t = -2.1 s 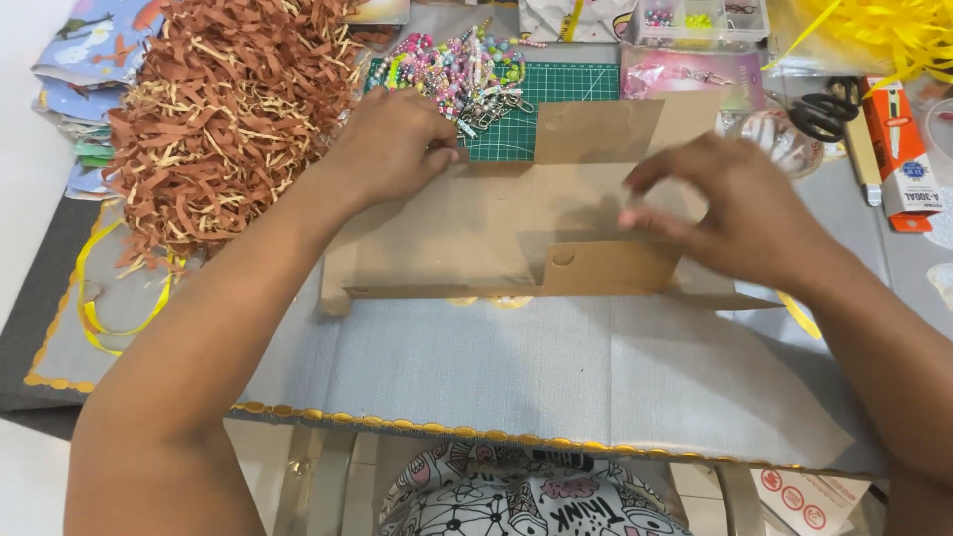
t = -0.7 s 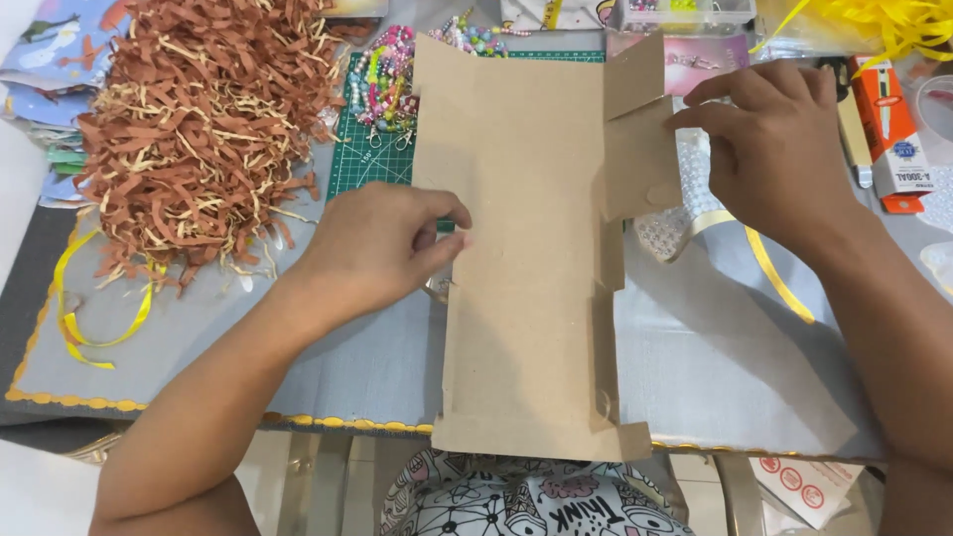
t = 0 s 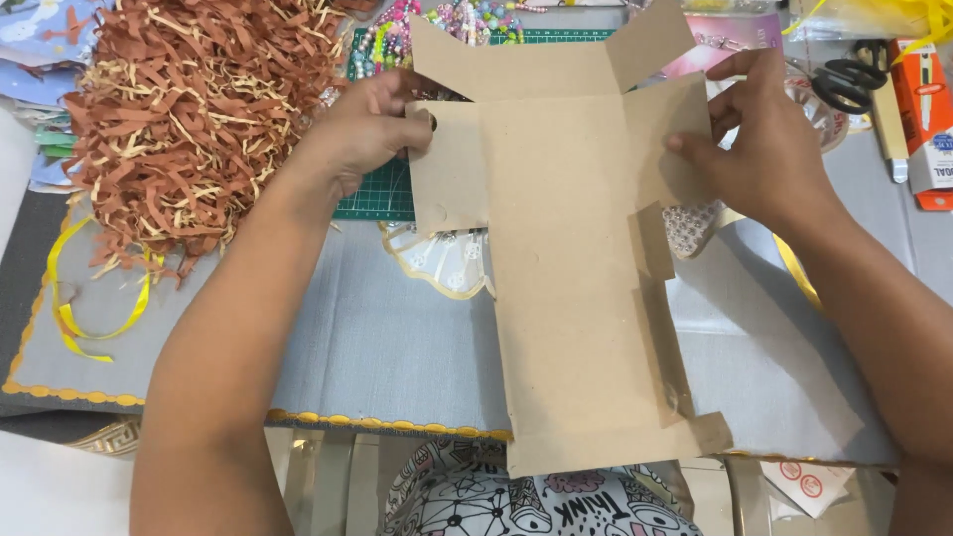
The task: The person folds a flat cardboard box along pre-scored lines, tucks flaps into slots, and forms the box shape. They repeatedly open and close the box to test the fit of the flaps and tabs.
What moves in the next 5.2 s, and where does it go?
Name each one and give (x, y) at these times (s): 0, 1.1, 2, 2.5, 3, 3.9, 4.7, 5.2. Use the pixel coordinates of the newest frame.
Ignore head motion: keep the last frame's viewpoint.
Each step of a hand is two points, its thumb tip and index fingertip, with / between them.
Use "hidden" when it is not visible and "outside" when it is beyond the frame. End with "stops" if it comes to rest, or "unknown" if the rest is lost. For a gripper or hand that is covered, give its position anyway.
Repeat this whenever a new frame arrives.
left hand: (426, 138)/(444, 91) (438, 130)/(446, 68) (355, 91)/(431, 67) (248, 94)/(331, 86) (361, 135)/(413, 137) (461, 157)/(445, 149) (490, 116)/(494, 122) (460, 133)/(439, 142)
right hand: (676, 144)/(720, 85) (627, 92)/(649, 77) outside unknown

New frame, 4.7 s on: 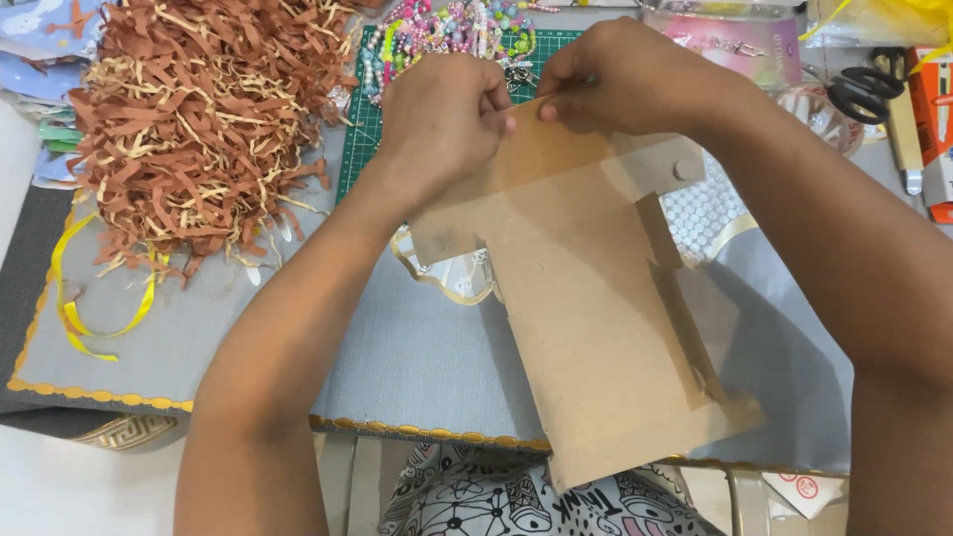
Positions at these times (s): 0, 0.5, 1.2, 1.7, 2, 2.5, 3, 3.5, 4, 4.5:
brown cardboard box blank: (581, 261) (561, 250) (555, 218) (553, 193) (504, 210) (529, 225) (532, 224) (543, 206) (534, 206) (536, 211)
left hand: (502, 118)/(506, 125) (471, 135)/(450, 144) (424, 128)/(376, 143) (369, 170)/(333, 211) (322, 295)/(291, 237) (463, 366)/(435, 351) (524, 225)/(510, 222) (477, 189)/(467, 190) (499, 203)/(486, 168) (442, 148)/(435, 100)
right hand: (553, 114)/(552, 119) (595, 79)/(595, 82) (653, 35)/(642, 39) (609, 111)/(617, 69) (599, 373)/(612, 296) (698, 256)/(669, 263) (656, 260)/(653, 233) (726, 159)/(724, 160) (681, 34)/(645, 27) (634, 126)/(630, 93)

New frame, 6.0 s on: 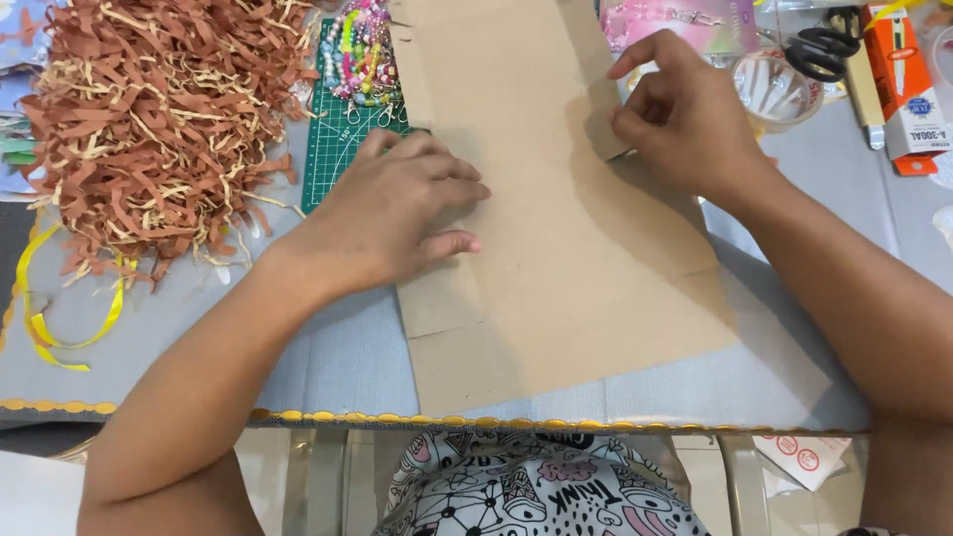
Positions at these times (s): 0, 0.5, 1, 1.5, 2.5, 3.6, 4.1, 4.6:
brown cardboard box blank: (521, 149) (527, 141) (527, 150) (528, 143) (514, 151) (499, 154) (490, 162) (454, 136)
left hand: (474, 249)/(483, 192) (465, 211)/(468, 164) (507, 385)/(525, 300) (448, 240)/(467, 238) (435, 225)/(451, 216) (452, 217)/(401, 229) (369, 191)/(437, 164) (385, 196)/(394, 205)
right hand: (630, 119)/(624, 80) (616, 108)/(610, 104) (616, 394)/(548, 260) (603, 243)/(603, 210) (531, 298)/(515, 244) (542, 289)/(488, 227) (545, 297)/(495, 250) (668, 201)/(657, 196)

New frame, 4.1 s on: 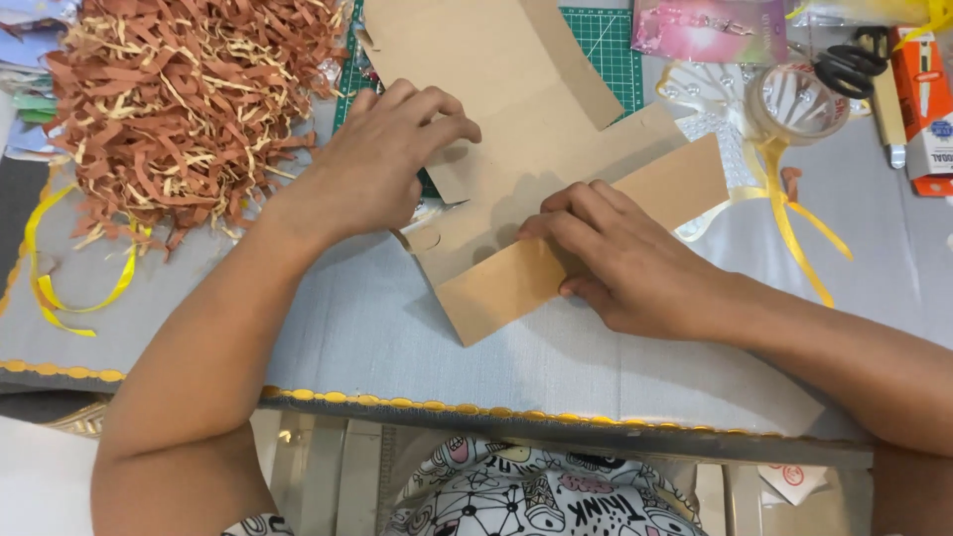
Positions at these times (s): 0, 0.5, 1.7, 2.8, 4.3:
brown cardboard box blank: (524, 141) (492, 110) (501, 106) (486, 106) (536, 73)
left hand: (396, 163)/(467, 140) (416, 167)/(424, 177) (485, 202)/(485, 211) (434, 207)/(425, 179) (568, 188)/(521, 174)
right hand: (568, 282)/(523, 231) (701, 193)/(690, 187) (686, 200)/(672, 212) (594, 164)/(610, 167) (593, 154)/(614, 163)

